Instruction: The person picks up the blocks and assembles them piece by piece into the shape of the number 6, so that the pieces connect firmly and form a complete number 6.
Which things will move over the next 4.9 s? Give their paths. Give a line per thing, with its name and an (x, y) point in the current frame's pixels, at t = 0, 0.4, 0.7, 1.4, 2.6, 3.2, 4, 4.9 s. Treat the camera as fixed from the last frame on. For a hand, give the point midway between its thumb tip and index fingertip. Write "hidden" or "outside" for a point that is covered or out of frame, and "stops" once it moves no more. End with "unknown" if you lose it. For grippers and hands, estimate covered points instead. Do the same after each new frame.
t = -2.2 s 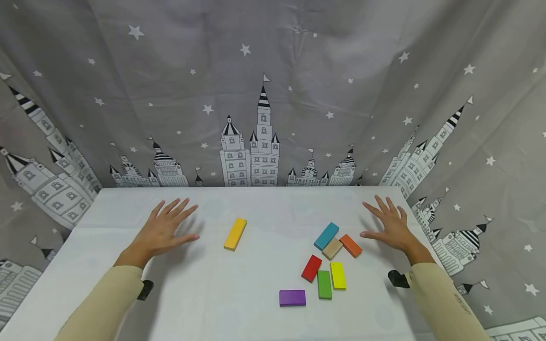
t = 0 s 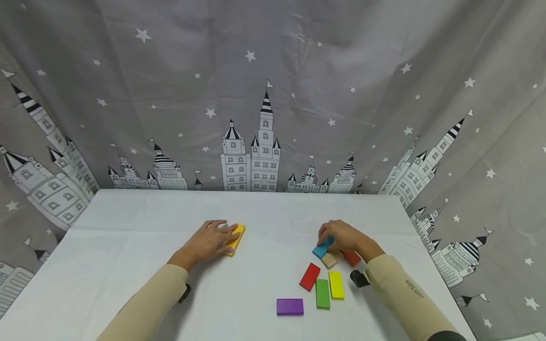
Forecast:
blue block: (323, 246) (319, 245) (309, 242) (288, 232) (255, 219) (251, 219) (254, 215) (254, 215)
right hand: (312, 248) (307, 246) (297, 242) (277, 233) (245, 221) (240, 221) (249, 212) (286, 233)

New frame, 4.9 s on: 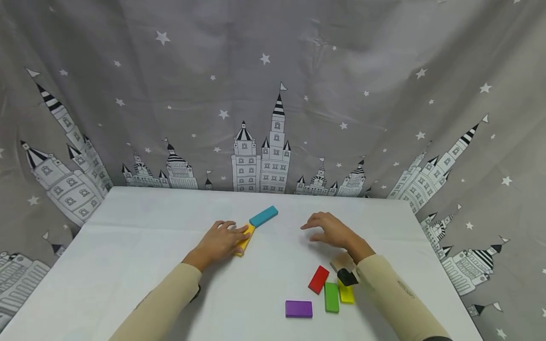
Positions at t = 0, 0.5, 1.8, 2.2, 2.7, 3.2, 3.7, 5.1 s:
natural wood block: (341, 262) hidden (339, 261) (335, 259) (325, 254) (304, 253) (279, 256) (255, 265)
right hand: (296, 235) (311, 253) (328, 263) (322, 262) (313, 257) (292, 256) (269, 258) (244, 267)

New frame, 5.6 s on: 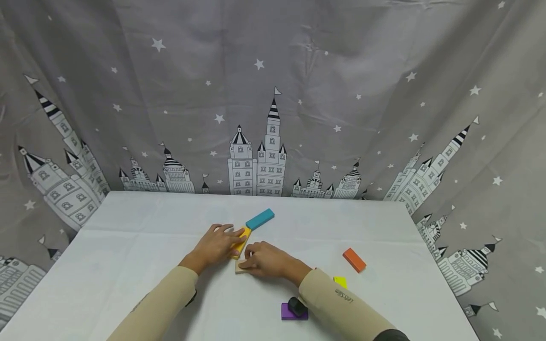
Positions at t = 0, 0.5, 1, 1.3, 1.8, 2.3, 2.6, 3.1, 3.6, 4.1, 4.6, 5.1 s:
right hand: (232, 269) (230, 268) (230, 269) (230, 268) (231, 268) (237, 263) (256, 252) (292, 242) (324, 250) (338, 263) (336, 261) (332, 260)

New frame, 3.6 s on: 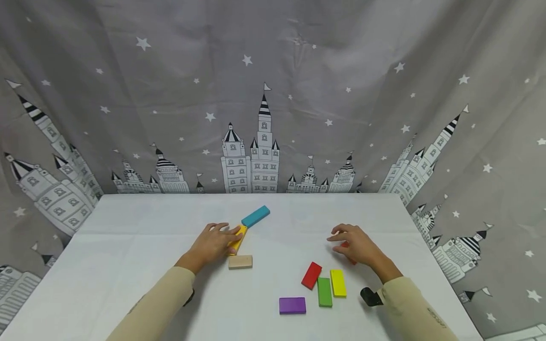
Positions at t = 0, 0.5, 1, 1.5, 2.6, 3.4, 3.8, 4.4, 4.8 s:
orange block: (350, 252) (350, 251) (349, 251) (346, 250) (319, 243) (291, 248) (277, 254) (267, 262) (264, 261)
right hand: (319, 245) (334, 257) (332, 255) (328, 254) (304, 249) (278, 256) (264, 263) (253, 269) (250, 269)

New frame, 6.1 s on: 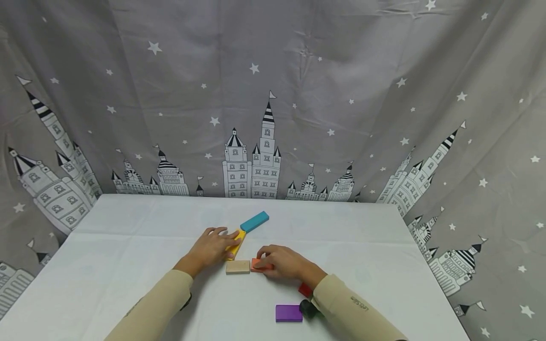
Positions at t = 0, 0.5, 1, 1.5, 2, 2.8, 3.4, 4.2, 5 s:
red block: (305, 289) (305, 289) (305, 289) (305, 289) (305, 289) (316, 277) (312, 288) (306, 283) (295, 279)
right hand: (248, 270) (248, 271) (251, 275) (261, 271) (292, 272) (300, 283) (296, 292) (293, 289) (280, 284)

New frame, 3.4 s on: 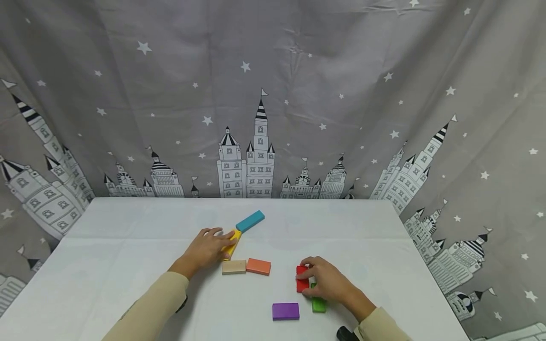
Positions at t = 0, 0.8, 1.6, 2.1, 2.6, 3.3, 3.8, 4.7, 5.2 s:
red block: (303, 278) (297, 274) (286, 271) (282, 271) stops
purple block: (286, 312) (286, 312) (286, 312) (286, 312) (286, 312) (286, 312) (286, 312) (288, 300) (287, 300)
right hand: (289, 284) (285, 281) (273, 276) (270, 277) (268, 277) (268, 278) (267, 278) (276, 299) (276, 306)

